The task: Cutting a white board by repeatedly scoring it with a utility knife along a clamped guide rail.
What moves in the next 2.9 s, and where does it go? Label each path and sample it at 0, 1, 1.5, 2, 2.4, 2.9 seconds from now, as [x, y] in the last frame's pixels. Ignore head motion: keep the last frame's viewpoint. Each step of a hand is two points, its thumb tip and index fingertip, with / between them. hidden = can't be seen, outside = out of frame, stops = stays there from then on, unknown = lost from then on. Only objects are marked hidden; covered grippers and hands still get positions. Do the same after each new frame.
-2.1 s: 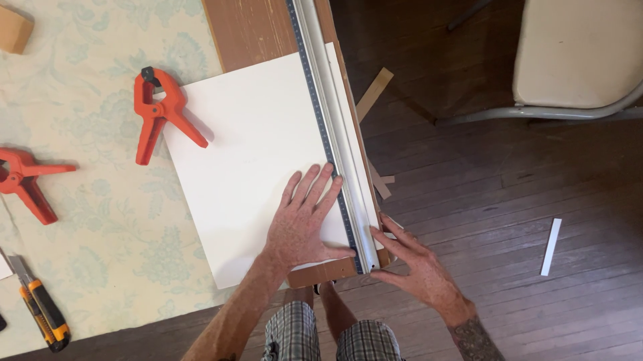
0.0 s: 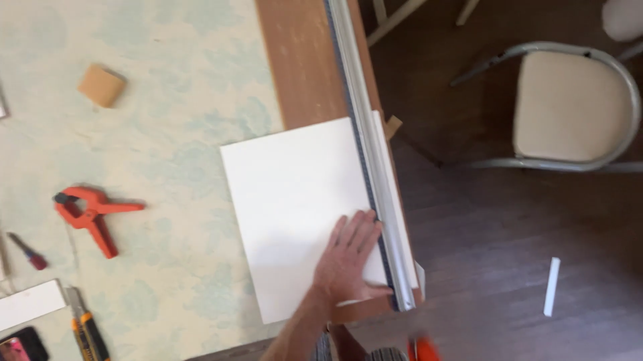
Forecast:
orange spring clamp: hidden hidden hidden outside [395, 333] [389, 316]

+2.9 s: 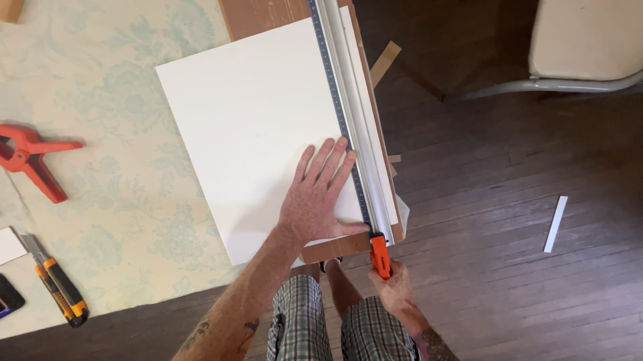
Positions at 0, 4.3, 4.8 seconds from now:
orange spring clamp: [380, 255] hidden [374, 230]
left hand: [371, 231]/[353, 152] [355, 45]/[330, 39] [357, 45]/[330, 39]

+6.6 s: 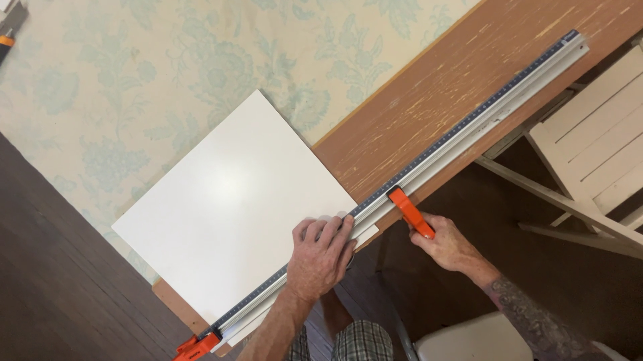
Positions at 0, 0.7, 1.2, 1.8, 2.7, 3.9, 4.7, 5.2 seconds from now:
orange spring clamp: [411, 213] [414, 210] [399, 219] stops
black and yellow utility knife: [7, 40] [7, 40] [7, 40] outside outside outside outside [268, 334]
left hand: [356, 242]/[350, 219] [359, 242]/[355, 216] [352, 249]/[349, 223] [16, 98]/outside outside/[171, 341] [225, 298]/[280, 250] [241, 296]/[298, 251] [235, 297]/[298, 251]
right hand: [412, 237]/[416, 239] [406, 237]/[411, 233] [434, 290]/[432, 275] [375, 323]/[373, 314] outside outside/[199, 360] outside/[254, 351] [289, 281]/[329, 265]

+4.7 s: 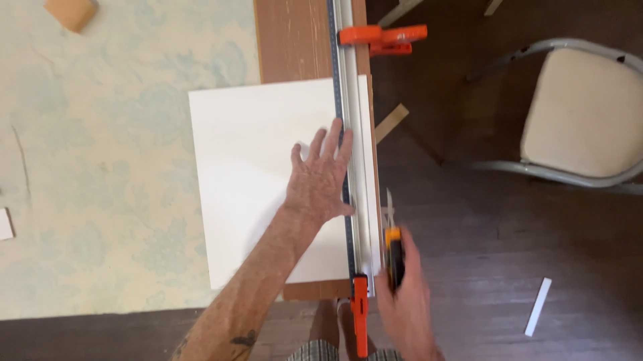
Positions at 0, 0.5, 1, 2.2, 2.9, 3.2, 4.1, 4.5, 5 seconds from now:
black and yellow utility knife: [394, 248] [351, 94] [446, 253] [351, 10] [376, 16] [381, 23] [349, 66] [359, 117] [367, 182]
right hand: [385, 272]/[406, 230] [361, 143]/[371, 99] [412, 275]/[431, 248] [361, 136]/[370, 96] [359, 141]/[362, 96] [362, 141]/[364, 95] [362, 165]/[366, 120] [365, 198]/[369, 154] [365, 236]/[373, 198]

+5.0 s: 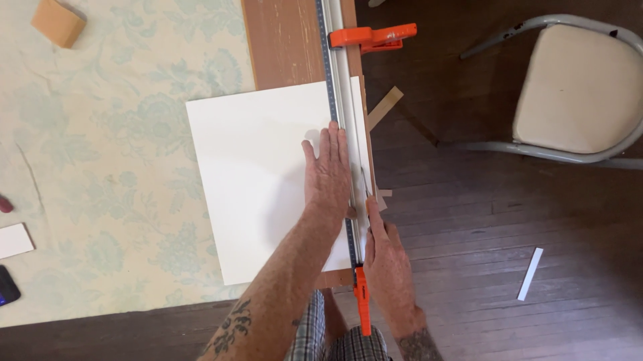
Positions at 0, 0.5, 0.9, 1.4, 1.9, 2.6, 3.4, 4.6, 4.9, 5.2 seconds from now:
black and yellow utility knife: [370, 213] [380, 268] [385, 304] [384, 212] [359, 116] [357, 118] [358, 122] [370, 212] [376, 246] [380, 270]
right hand: [367, 234]/[373, 198] [377, 295]/[381, 257] [383, 330]/[388, 295] [381, 235]/[392, 195] [359, 137]/[363, 96] [357, 139]/[360, 97] [359, 143]/[358, 100] [366, 237]/[372, 198] [372, 273]/[379, 233] [378, 296]/[386, 258]

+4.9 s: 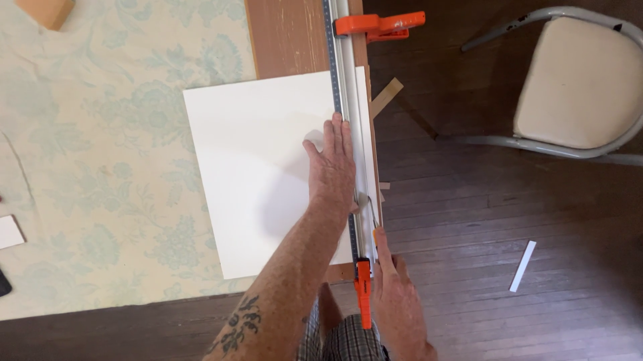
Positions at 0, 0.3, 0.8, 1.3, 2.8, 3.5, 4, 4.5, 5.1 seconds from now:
black and yellow utility knife: [378, 243] [381, 266] [387, 305] [378, 151] [367, 161] [376, 236] [385, 306] [373, 155] [357, 111]
right hand: [374, 270]/[381, 230] [379, 292]/[387, 254] [392, 330]/[394, 293] [377, 175]/[386, 133] [369, 185]/[369, 141] [372, 264]/[377, 225] [385, 328]/[390, 293] [372, 178]/[379, 135] [358, 134]/[361, 90]

